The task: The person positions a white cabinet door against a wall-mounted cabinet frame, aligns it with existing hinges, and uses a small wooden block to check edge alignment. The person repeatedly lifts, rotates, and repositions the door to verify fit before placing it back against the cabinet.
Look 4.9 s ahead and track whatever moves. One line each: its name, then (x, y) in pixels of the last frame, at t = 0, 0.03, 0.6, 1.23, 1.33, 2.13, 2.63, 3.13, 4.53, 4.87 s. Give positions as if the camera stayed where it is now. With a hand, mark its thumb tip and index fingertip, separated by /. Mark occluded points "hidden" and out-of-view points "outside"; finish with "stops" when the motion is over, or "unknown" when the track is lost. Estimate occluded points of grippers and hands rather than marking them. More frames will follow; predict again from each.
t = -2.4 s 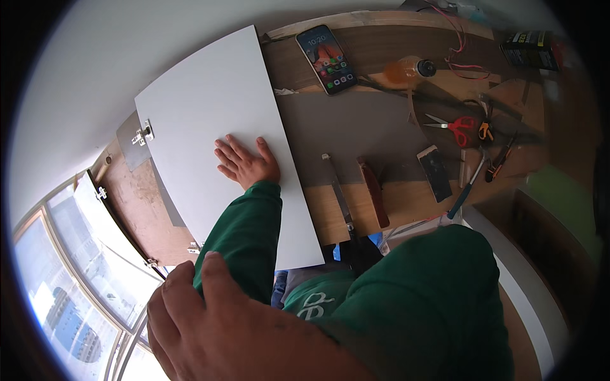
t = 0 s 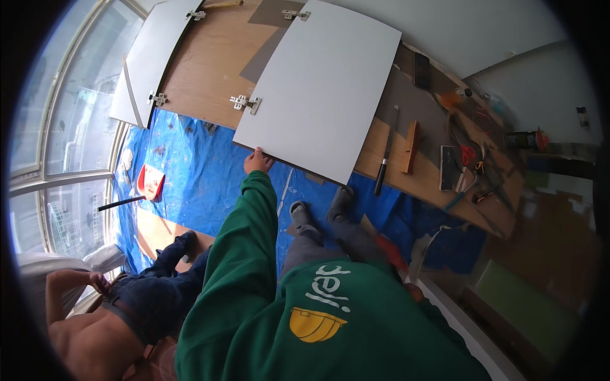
white cabinet door with hinges: (319, 90) (319, 90) (319, 90) (319, 90) (319, 90) (330, 87) (333, 85) (336, 70) (334, 71) (331, 61)
left hand: (255, 146)/(257, 150) (259, 148)/(262, 153) (345, 182)/(352, 187) (256, 157)/(253, 157) (243, 149)/(237, 149) (239, 152)/(239, 154) (242, 156)/(240, 162) (252, 152)/(251, 164) (265, 114)/(264, 119) (273, 116)/(270, 125)
right hand: (404, 284)/(397, 283) (404, 283)/(399, 282) (420, 249)/(417, 249) (388, 216)/(390, 221) (374, 207)/(374, 208) (352, 189)/(351, 193) (351, 190)/(354, 196) (351, 169)/(363, 182) (335, 162)/(358, 177) (318, 146)/(343, 161)

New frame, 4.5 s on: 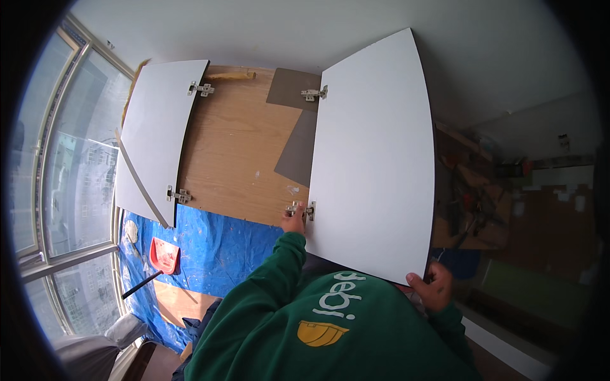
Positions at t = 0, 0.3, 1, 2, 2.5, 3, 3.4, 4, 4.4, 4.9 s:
white cabinet door with hinges: (372, 167) (370, 159) (362, 151) (332, 147) (337, 154) (351, 168) (352, 166) (353, 168) (325, 170) (325, 173)
left hand: (300, 203)/(298, 206) (311, 206)/(306, 213) (314, 206)/(303, 208) (385, 178)/(377, 129) (389, 222)/(376, 177) (393, 274)/(391, 237) (389, 284)/(384, 238) (388, 277)/(387, 239) (368, 232)/(364, 181) (374, 231)/(372, 179)
right hand: (408, 276)/(422, 281) (405, 276)/(421, 282) (381, 282)/(400, 286) (404, 272)/(404, 279) (397, 280)/(396, 284) (400, 267)/(399, 270) (398, 242)/(400, 243) (398, 235)/(407, 233) (441, 220)/(453, 214) (447, 214)/(460, 208)

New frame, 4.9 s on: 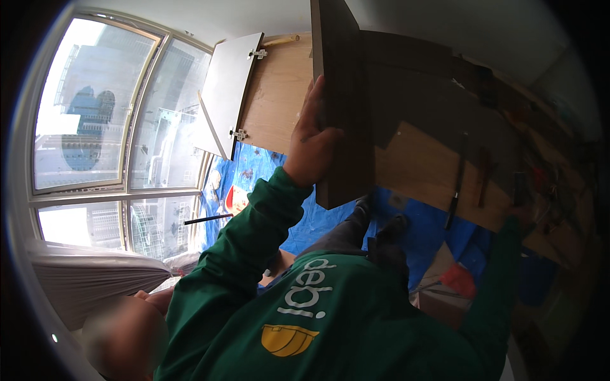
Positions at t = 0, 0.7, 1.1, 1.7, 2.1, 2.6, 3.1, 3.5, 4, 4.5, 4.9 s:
white cabinet door with hinges: (341, 105) (332, 74) (338, 75) (342, 70) (343, 67) (342, 66) (340, 64) (339, 65) (337, 65) (341, 65) (335, 65)
wooden sanding block with black face: (520, 190) (467, 260) (322, 263) (312, 229) (333, 221) (313, 222) (293, 215) (299, 228) (323, 226) (303, 221) (332, 265)
left hand: (336, 136)/(322, 77) (342, 200)/(365, 164) (343, 208)/(360, 173) (352, 194)/(367, 164) (350, 194)/(367, 167) (350, 193)/(366, 168) (348, 193)/(363, 168) (348, 197)/(359, 164) (348, 197)/(359, 163) (351, 192)/(366, 168) (342, 199)/(355, 163)
right hand: (518, 198)/(533, 193) (466, 252)/(467, 246) (335, 264)/(378, 262) (339, 234)/(370, 245) (358, 226)/(391, 236) (345, 229)/(375, 241) (330, 220)/(363, 234) (334, 234)/(365, 244) (354, 227)/(385, 238) (339, 219)/(370, 236) (370, 267)/(384, 265)

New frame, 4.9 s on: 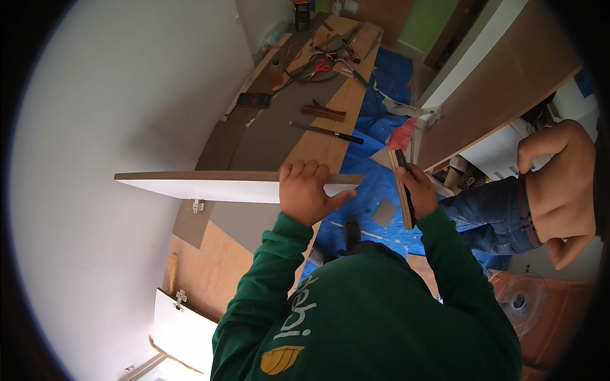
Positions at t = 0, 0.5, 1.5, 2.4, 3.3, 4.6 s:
white cabinet door with hinges: (238, 187) (252, 186) (285, 184) (260, 187) (274, 183) (261, 174)
wooden sanding block with black face: (402, 188) (397, 177) (387, 183) (375, 183) (387, 175) (390, 173)
left hand: (350, 194)/(323, 181) (355, 191)/(347, 180) (352, 208)/(350, 207) (324, 177)/(319, 178) (355, 188)/(349, 181) (335, 162)/(329, 165)
right hand: (398, 171)/(395, 169) (394, 164)/(388, 158) (382, 182)/(369, 176) (370, 179)/(350, 171) (375, 163)/(364, 167) (387, 169)/(373, 146)

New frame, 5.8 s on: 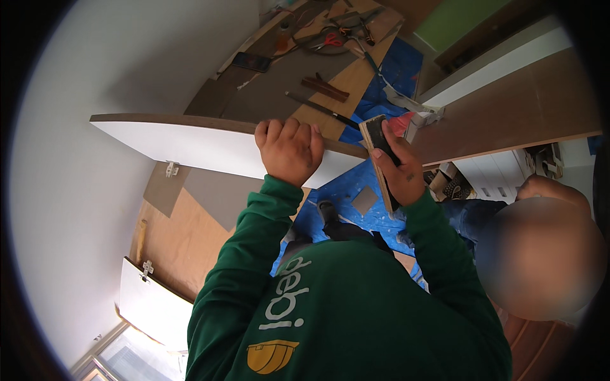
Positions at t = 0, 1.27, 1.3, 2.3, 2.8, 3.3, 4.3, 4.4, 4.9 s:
wooden sanding block with black face: (382, 160) (380, 166) (379, 165) (397, 155) (394, 185) (398, 184) (384, 176) stops
left hand: (312, 127)/(306, 136) (315, 130)/(308, 139) (315, 130)/(308, 139) (315, 132)/(306, 142) (356, 157)/(340, 154) (362, 168)/(344, 153) (360, 166)/(347, 143) stops
right hand: (376, 157)/(384, 125) (372, 160)/(380, 125) (371, 163)/(377, 128) (390, 145)/(397, 119) (393, 171)/(399, 147) (391, 178)/(406, 146) (376, 174)/(384, 141) stops

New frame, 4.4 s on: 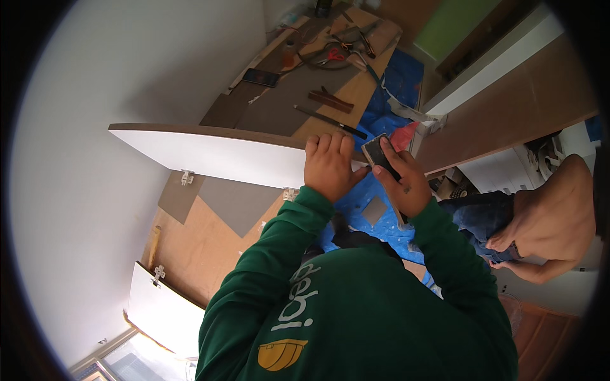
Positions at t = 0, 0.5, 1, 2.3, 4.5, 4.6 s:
white cabinet door with hinges: (238, 157) (237, 157) (238, 157) (237, 161) (251, 162) (251, 162)
wooden sanding block with black face: (385, 171) (385, 176) (402, 178) (392, 167) (385, 180) (384, 185)
left hand: (363, 167)/(350, 145) (365, 167)/(350, 145) (372, 168)/(356, 156) (356, 156)/(354, 153) (363, 168)/(367, 159) (366, 171)/(367, 161)
right hand: (376, 173)/(382, 140) (377, 174)/(382, 144) (395, 172)/(402, 142) (385, 156)/(392, 131) (387, 163)/(390, 151) (387, 172)/(390, 162)

